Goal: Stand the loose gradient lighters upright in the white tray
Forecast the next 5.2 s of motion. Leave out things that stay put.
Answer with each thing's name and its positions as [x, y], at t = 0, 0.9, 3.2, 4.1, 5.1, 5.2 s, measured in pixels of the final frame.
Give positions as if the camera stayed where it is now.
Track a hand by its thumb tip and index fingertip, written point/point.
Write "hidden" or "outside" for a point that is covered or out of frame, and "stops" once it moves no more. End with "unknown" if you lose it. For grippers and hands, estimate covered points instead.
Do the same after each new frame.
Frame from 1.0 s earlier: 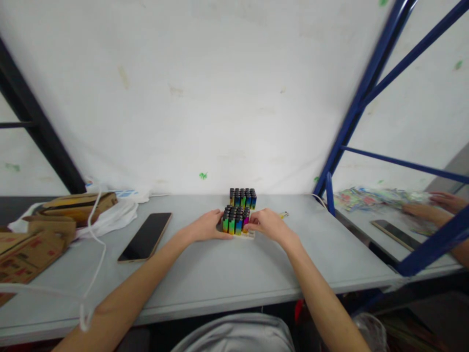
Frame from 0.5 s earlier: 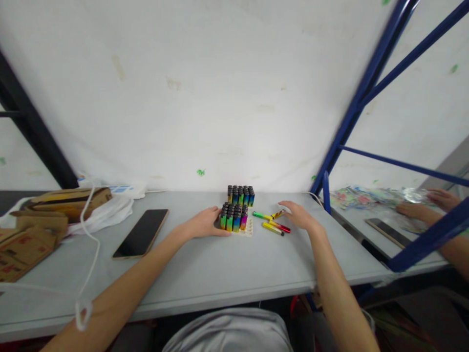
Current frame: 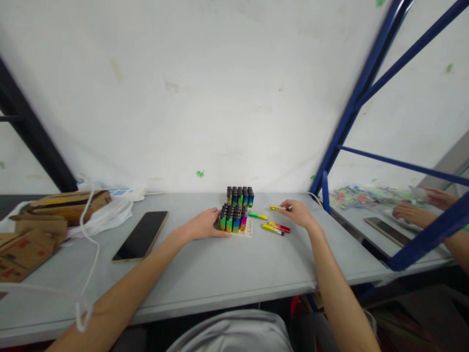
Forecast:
silver-yellow gradient lighter: [279, 208] [263, 200] [245, 225] stops
green-yellow gradient lighter: [258, 215] [258, 215] hidden [254, 214] [261, 199] [261, 199]
right hand: [279, 211]/[280, 209] [264, 191]/[263, 192] [243, 223]/[250, 229] [259, 220]/[256, 218] [254, 199]/[258, 198] [259, 190]/[257, 201]

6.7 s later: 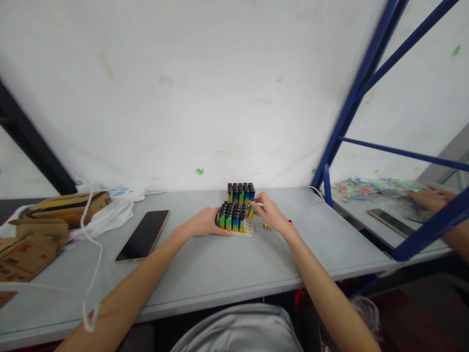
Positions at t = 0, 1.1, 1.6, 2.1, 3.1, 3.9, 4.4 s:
silver-yellow gradient lighter: [267, 227] [267, 227] [267, 227] [267, 227] [265, 202] [260, 201] [257, 205]

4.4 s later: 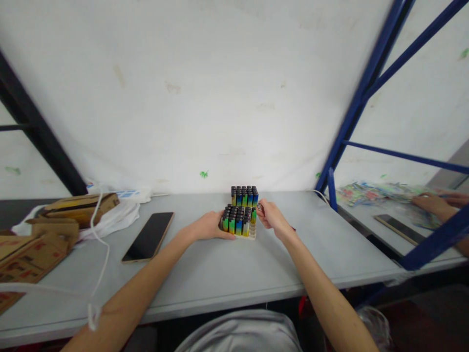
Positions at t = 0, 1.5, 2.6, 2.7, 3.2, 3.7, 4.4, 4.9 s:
silver-yellow gradient lighter: [261, 209] [255, 221] stops
red-yellow gradient lighter: [292, 228] hidden [285, 225] [285, 224] [274, 201] [264, 199] [262, 205] [255, 225]
right hand: [257, 201]/[264, 213] [255, 217]/[258, 222] [284, 228]/[287, 227] [284, 228]/[286, 227] [271, 195]/[271, 202] [257, 195]/[260, 207] [253, 201]/[260, 211] [253, 218]/[258, 225]

